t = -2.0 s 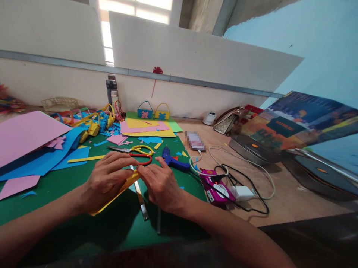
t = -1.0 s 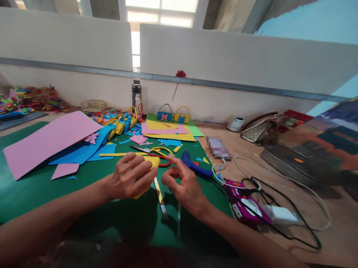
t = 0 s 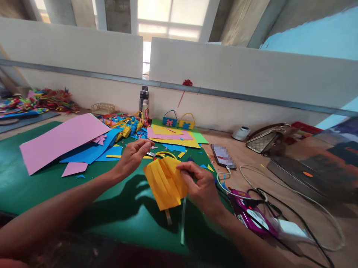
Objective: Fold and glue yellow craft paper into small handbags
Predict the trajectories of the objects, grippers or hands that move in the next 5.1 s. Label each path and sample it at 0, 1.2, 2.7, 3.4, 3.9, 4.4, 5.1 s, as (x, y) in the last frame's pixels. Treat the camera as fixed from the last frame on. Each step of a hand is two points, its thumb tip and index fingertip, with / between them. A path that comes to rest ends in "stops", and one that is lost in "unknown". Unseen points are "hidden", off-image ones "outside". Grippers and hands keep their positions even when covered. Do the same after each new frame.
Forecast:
folded yellow paper handbag: (166, 182) (163, 168) (159, 193) (159, 196) (152, 167) (151, 166) (149, 165)
blue hot glue gun: (188, 165) (188, 165) (188, 165) (188, 165) (188, 165) (190, 169) (156, 168)
left hand: (153, 143)/(156, 147) (157, 165)/(155, 154) (159, 185)/(160, 186) (160, 186)/(161, 191) (149, 160)/(152, 159) (148, 162)/(151, 158) (146, 168)/(157, 157)
right hand: (182, 169)/(176, 170) (180, 160)/(177, 154) (171, 179)/(166, 170) (173, 174)/(164, 168) (195, 167)/(196, 160) (205, 178)/(195, 165) (180, 181)/(176, 165)

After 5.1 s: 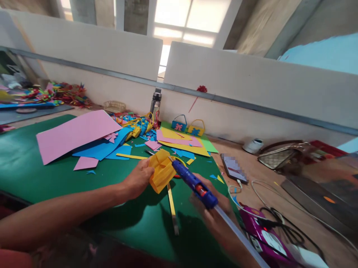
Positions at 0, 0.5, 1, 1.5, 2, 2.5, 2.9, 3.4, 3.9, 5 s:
folded yellow paper handbag: (161, 170) (162, 169) (163, 171) (163, 176) (164, 179) (163, 178) (166, 182) (165, 182) (165, 176) (179, 202)
blue hot glue gun: (195, 185) (176, 197) (171, 198) (173, 197) (177, 193) (177, 194) (179, 195) (178, 196) (216, 199) (226, 180)
left hand: (159, 174)/(170, 163) (158, 172)/(165, 157) (157, 173)/(159, 154) (158, 176)/(163, 158) (161, 182)/(176, 168) (161, 181)/(175, 166) (163, 183)/(177, 171) (164, 185)/(180, 168) (161, 173)/(167, 165) (174, 189)/(176, 169)
right hand: (194, 192)/(191, 175) (187, 202)/(181, 181) (183, 203)/(179, 182) (188, 202)/(181, 181) (193, 201)/(183, 185) (192, 200)/(185, 179) (192, 200)/(187, 178) (191, 199)/(185, 176) (203, 192)/(203, 174) (195, 183)/(193, 180)

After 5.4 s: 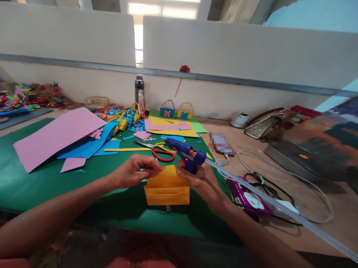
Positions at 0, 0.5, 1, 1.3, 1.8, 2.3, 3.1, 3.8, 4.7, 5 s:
folded yellow paper handbag: (167, 186) (167, 188) (169, 182) (167, 182) (162, 181) (149, 174) (146, 174) (144, 167) (148, 170) (148, 169)
blue hot glue gun: (187, 153) (186, 154) (196, 150) (193, 150) (189, 152) (187, 161) (182, 176) (182, 175) (180, 174) (178, 175)
left hand: (157, 173)/(161, 172) (158, 173)/(161, 173) (161, 165)/(157, 171) (160, 163)/(157, 168) (159, 161)/(158, 168) (150, 152)/(140, 157) (147, 147)/(141, 153) (144, 139)/(141, 146) (147, 143)/(142, 151) (147, 146)/(140, 152)

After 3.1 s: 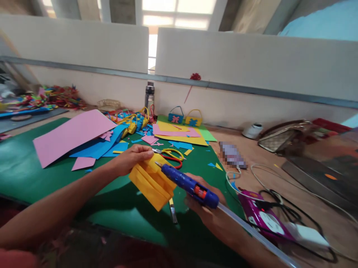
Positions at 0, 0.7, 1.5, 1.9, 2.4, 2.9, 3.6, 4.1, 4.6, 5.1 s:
folded yellow paper handbag: (153, 181) (151, 173) (155, 177) (155, 175) (154, 175) (153, 173) (154, 169) (164, 180) (164, 189) (162, 195)
blue hot glue gun: (191, 187) (191, 186) (189, 184) (186, 185) (185, 188) (185, 187) (208, 162) (204, 164) stops
left hand: (156, 153)/(148, 159) (153, 145)/(149, 152) (156, 149)/(150, 157) (156, 152)/(148, 157) (156, 153)/(149, 158) (157, 151)/(147, 158) (154, 150)/(147, 154) (160, 158)/(152, 165) (164, 181)/(165, 179) (166, 183)/(162, 185)
right hand: (182, 194)/(179, 176) (186, 193)/(180, 177) (186, 190)/(181, 174) (190, 191)/(181, 174) (189, 194)/(179, 173) (191, 192)/(182, 171) (218, 173)/(210, 158) (183, 169)/(179, 159) (174, 183)/(172, 187) (166, 186)/(169, 191)

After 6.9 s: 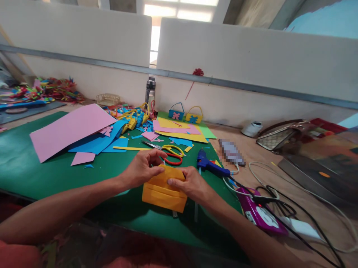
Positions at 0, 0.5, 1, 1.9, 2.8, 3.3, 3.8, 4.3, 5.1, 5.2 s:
folded yellow paper handbag: (165, 190) (169, 187) (170, 181) (160, 152) (170, 186) (168, 187) (167, 195) (169, 201) (168, 204) (169, 204)
left hand: (166, 169)/(168, 160) (168, 179)/(167, 178) (164, 174)/(165, 177) (154, 147)/(157, 153) (168, 174)/(168, 183) (167, 177)/(168, 183) (168, 179)/(167, 185) (170, 180)/(162, 189) (170, 185)/(159, 195) (169, 186)/(161, 196)
right hand: (167, 182)/(171, 184) (172, 179)/(175, 184) (180, 169)/(178, 165) (187, 168)/(185, 167) (190, 163)/(186, 170) (193, 161)/(187, 164) (176, 184)/(177, 190) (174, 182)/(178, 191) (171, 182)/(172, 192) (172, 182)/(173, 193)

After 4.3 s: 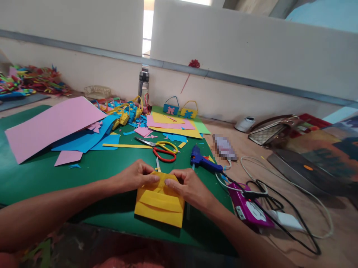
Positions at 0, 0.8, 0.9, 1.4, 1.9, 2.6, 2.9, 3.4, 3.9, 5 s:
folded yellow paper handbag: (161, 199) (160, 203) (161, 203) (160, 201) (160, 192) (162, 176) (161, 175) (160, 179) (159, 175) (160, 169)
left hand: (162, 179)/(153, 187) (162, 184)/(151, 193) (161, 184)/(152, 194) (161, 179)/(146, 188) (159, 181)/(156, 185) (158, 174)/(163, 167) (157, 171)/(163, 165) (149, 172)/(157, 165) (145, 168)/(150, 170) (153, 160)/(158, 160)
right hand: (166, 180)/(170, 189) (163, 180)/(164, 190) (164, 180)/(166, 191) (166, 178)/(165, 189) (172, 179)/(180, 187) (177, 165)/(173, 171) (175, 171)/(169, 170) (181, 175)/(168, 172) (182, 175)/(171, 180) (177, 168)/(172, 157)

